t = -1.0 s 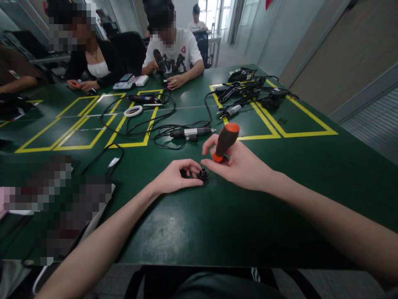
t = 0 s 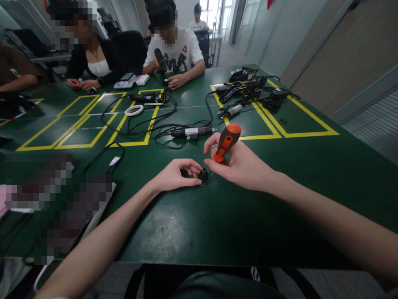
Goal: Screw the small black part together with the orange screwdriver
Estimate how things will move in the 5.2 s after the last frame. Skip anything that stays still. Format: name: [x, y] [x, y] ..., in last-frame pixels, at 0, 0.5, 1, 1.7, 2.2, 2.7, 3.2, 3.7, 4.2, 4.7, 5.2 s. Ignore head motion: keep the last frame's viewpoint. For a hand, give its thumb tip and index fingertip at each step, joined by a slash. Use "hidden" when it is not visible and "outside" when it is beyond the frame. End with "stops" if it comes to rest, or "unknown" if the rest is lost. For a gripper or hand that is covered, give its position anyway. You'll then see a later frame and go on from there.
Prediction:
orange and black screwdriver: [223, 148] [219, 144] [218, 145] [215, 144] [216, 147] [218, 146] [216, 149] [224, 158] [218, 153] [223, 151] [224, 144]
right hand: [207, 164]/[205, 156] [207, 161]/[204, 152] [205, 159]/[203, 156] [203, 161]/[207, 160] [203, 163]/[209, 163] [210, 162]/[204, 155] [211, 166]/[203, 157] [207, 172]/[213, 160] [205, 174]/[211, 165] [207, 169]/[210, 169] [210, 165]/[222, 158]

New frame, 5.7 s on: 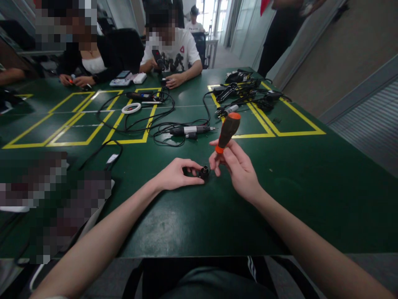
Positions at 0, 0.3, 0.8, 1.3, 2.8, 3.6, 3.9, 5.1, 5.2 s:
orange and black screwdriver: [224, 139] [223, 139] [222, 143] [225, 141] [231, 145] [237, 150] stops
small black plastic part: [198, 173] [198, 173] [199, 173] [200, 173] [205, 178] [207, 179] [208, 180] [203, 178] [202, 175]
left hand: [206, 184]/[203, 176] [206, 184]/[205, 175] [206, 185]/[206, 172] [206, 185]/[204, 174] [201, 187]/[209, 175] [209, 191]/[208, 178] [209, 192]/[206, 181] [214, 192]/[209, 175] [209, 188]/[209, 172]
right hand: [221, 148]/[212, 146] [220, 150]/[216, 147] [221, 151]/[216, 150] [224, 149]/[214, 152] [227, 152]/[221, 154] [232, 155]/[226, 153] [230, 149]/[220, 153] [232, 151]/[224, 154] [234, 150]/[221, 156]

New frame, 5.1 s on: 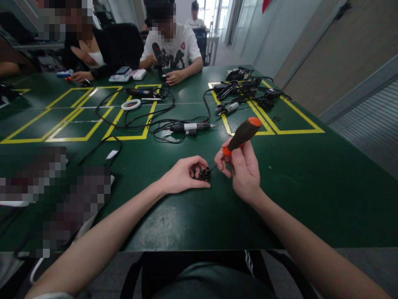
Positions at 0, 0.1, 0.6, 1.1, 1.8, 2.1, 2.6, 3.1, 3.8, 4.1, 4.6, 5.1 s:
orange and black screwdriver: [236, 142] [236, 143] [236, 144] [223, 143] [227, 141] [227, 141] [231, 141] [228, 141] [229, 141] [224, 144] [222, 143] [227, 143]
left hand: [213, 188]/[208, 172] [209, 184]/[208, 169] [208, 182]/[206, 170] [208, 182]/[208, 175] [209, 183]/[206, 173] [208, 184]/[209, 174] [203, 180]/[203, 168] [200, 177]/[204, 168] [207, 184]/[207, 173] stops
right hand: [232, 147]/[224, 150] [234, 146]/[221, 152] [228, 151]/[225, 153] [218, 155]/[222, 149] [226, 149]/[213, 152] [222, 151]/[216, 151] [224, 151]/[213, 148] [226, 149]/[212, 152] [226, 151]/[211, 155] [210, 160]/[216, 158] [211, 161]/[209, 159] [212, 163]/[222, 146]

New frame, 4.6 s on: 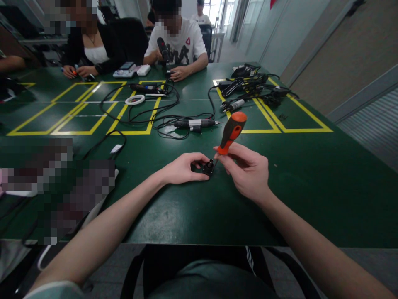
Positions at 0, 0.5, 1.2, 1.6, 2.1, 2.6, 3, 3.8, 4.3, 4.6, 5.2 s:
right hand: [216, 156]/[214, 155] [217, 159]/[228, 142] [215, 154]/[213, 160] [212, 160]/[219, 164] [220, 154]/[219, 146] [219, 155]/[224, 157] [219, 155]/[216, 157] [220, 154]/[222, 154] [216, 156]/[221, 156] [220, 153]/[216, 156] [212, 161]/[213, 163]

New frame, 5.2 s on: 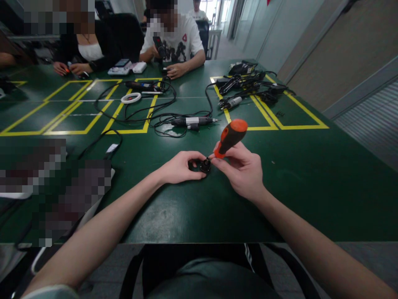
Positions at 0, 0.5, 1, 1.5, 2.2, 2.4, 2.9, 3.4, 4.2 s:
orange and black screwdriver: [226, 143] [225, 136] [235, 139] [227, 134] [227, 138] [235, 139] [228, 138] [232, 135] [234, 135]
right hand: [209, 159]/[211, 161] [214, 157]/[221, 133] [212, 156]/[220, 154] [217, 152]/[218, 145] [211, 158]/[218, 151] [212, 156]/[223, 156] [217, 155]/[214, 150] [228, 148]/[217, 144] [229, 148]/[219, 147]

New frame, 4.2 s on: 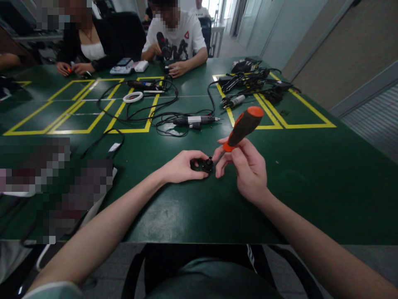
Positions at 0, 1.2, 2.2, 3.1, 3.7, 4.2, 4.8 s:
orange and black screwdriver: [237, 134] [238, 138] [230, 133] [218, 135] [212, 121] [210, 125] [212, 132]
small black plastic part: [202, 165] [208, 167] [215, 165] [218, 166] stops
left hand: [208, 176]/[210, 168] [210, 177]/[215, 154] [211, 137]/[221, 115] [233, 135]/[235, 124] [225, 120]/[244, 99] [223, 122]/[246, 121] [227, 135]/[259, 120]
right hand: [232, 147]/[221, 146] [228, 152]/[224, 149] [229, 145]/[212, 145] [208, 175]/[204, 166] stops

